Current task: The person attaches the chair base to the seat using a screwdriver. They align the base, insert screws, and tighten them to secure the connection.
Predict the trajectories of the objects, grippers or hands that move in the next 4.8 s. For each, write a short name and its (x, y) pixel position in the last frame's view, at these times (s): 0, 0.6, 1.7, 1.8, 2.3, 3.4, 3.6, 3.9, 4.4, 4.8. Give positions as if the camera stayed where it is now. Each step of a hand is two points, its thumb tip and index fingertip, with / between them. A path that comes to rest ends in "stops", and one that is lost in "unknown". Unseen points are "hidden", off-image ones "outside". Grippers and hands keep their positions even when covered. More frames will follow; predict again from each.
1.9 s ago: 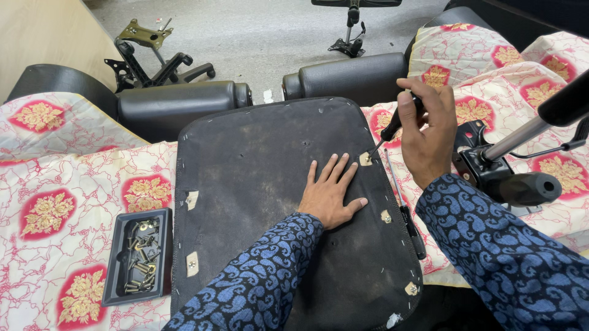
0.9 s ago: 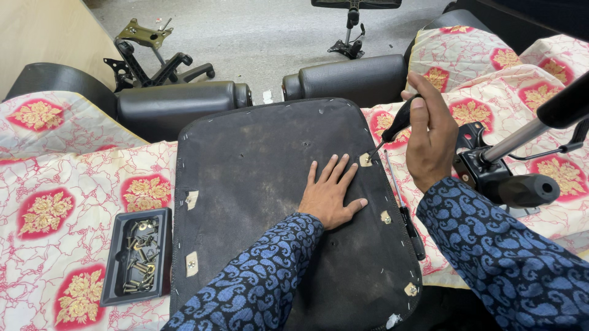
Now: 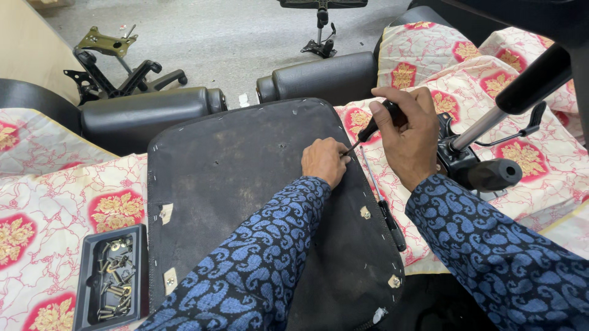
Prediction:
left hand: (350, 158)/(347, 152) (349, 173)/(344, 152) (349, 202)/(340, 165) (349, 202)/(341, 166) (350, 203)/(341, 166) (341, 215)/(337, 172) (335, 219)/(333, 175) (325, 221)/(325, 177) stops
right hand: (375, 103)/(376, 87) (388, 103)/(384, 81) (388, 98)/(390, 76) (398, 108)/(402, 72) (391, 94)/(397, 70) (377, 103)/(377, 87) (380, 111)/(380, 80) (375, 105)/(377, 81) (369, 100)/(370, 91) (372, 112)/(381, 92)

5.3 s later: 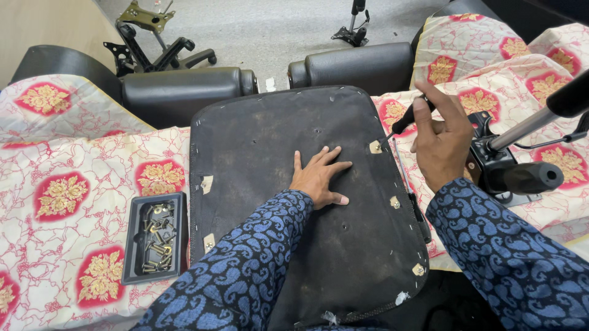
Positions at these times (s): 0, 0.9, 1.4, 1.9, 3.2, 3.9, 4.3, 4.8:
left hand: (345, 206)/(349, 164) (346, 207)/(348, 164) (347, 207)/(349, 166) (349, 207)/(350, 166) (348, 206)/(349, 166) (348, 209)/(348, 169) (347, 208)/(355, 163) (347, 204)/(372, 151)
right hand: (419, 100)/(419, 81) (429, 97)/(431, 72) (423, 98)/(424, 75) (425, 98)/(432, 71) (448, 90)/(442, 65) (441, 98)/(443, 76) (445, 103)/(444, 78) (437, 99)/(432, 75)

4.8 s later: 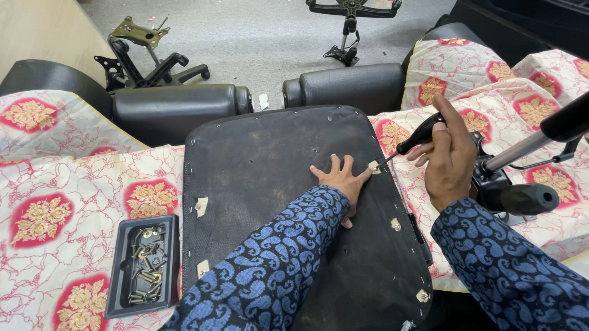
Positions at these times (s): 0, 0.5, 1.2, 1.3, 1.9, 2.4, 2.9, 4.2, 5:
screwdriver with thick black handle: (409, 144) (414, 140) (421, 147) (423, 148) (424, 149) (425, 150) (425, 150) (424, 153) (412, 149)
left hand: (347, 225)/(371, 171) (344, 219)/(372, 169) (351, 228)/(360, 173) stops
right hand: (439, 123)/(434, 99) (439, 120)/(435, 98) (431, 117)/(435, 102) (441, 115)/(438, 99) (442, 114)/(436, 93) (443, 119)/(440, 95) (441, 120)/(437, 100) (447, 123)/(451, 95) (419, 118)/(422, 96)

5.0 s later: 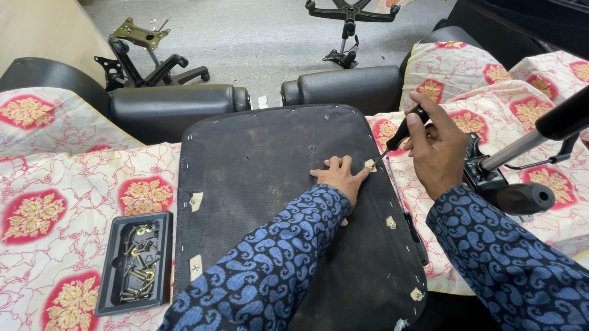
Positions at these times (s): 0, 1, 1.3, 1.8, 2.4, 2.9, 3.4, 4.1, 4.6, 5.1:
screwdriver with thick black handle: (397, 140) (462, 170) (460, 201) (442, 214) (409, 275) stops
wheeled chair base with column and mounting plate: (552, 125) (552, 125) (552, 125) (552, 125) (552, 125) (552, 125) (402, 134) (319, 142) (293, 150) (254, 130)
left hand: (346, 213)/(368, 168) (344, 222)/(362, 164) (344, 224)/(359, 167) (347, 225)/(358, 172) (330, 223)/(334, 175) (337, 214)/(323, 175) (358, 187)/(341, 164) (364, 119)/(332, 102) (334, 123)/(314, 106) (314, 92)/(296, 77)
right hand: (411, 117)/(414, 95) (478, 132)/(484, 130) (459, 194)/(460, 193) (434, 219)/(438, 213) (475, 195)/(511, 197) (468, 166)/(513, 153) (384, 186)/(418, 171) (334, 208)/(354, 185) (323, 220)/(343, 190) (294, 216)/(315, 176)

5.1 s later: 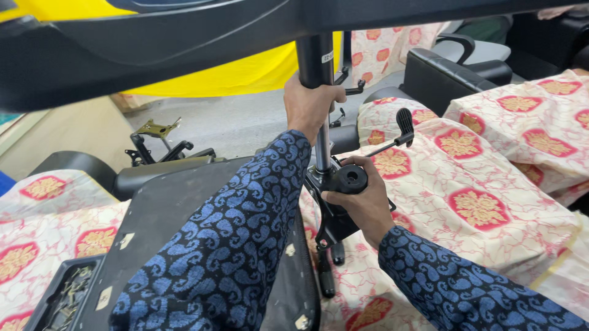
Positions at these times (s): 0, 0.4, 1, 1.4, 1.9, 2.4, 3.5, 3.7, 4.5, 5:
wheeled chair base with column and mounting plate: (318, 78) (311, 74) (328, 86) (327, 90) (316, 109) (303, 110) (315, 117) (313, 119) (320, 117) (321, 114)
left hand: (343, 94)/(328, 84) (336, 98)/(324, 90) (344, 116)/(334, 101) (346, 118)/(333, 94) (339, 137)/(316, 110) (301, 205)/(286, 183) (301, 250)/(288, 219) (297, 246)/(289, 223) stops
right hand: (325, 198)/(343, 166) (318, 200)/(339, 170) (301, 205)/(325, 181) (304, 208)/(326, 182) (302, 220)/(318, 188) (300, 209)/(319, 183) (350, 252)/(356, 206) (352, 249)/(358, 213) (352, 244)/(359, 220) (354, 239)/(361, 219)

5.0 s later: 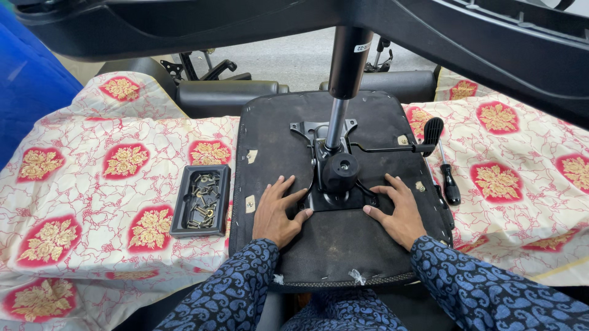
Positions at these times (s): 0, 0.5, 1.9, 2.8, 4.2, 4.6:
left hand: (310, 212)/(305, 191) (310, 211)/(306, 189) (205, 208)/(196, 199) (200, 203)/(202, 198) (304, 203)/(303, 200) (301, 201)/(302, 198)
right hand: (366, 210)/(374, 191) (365, 210)/(374, 192) (349, 210)/(351, 205) (362, 211)/(363, 207) (388, 197)/(402, 187) (442, 186)/(461, 181)

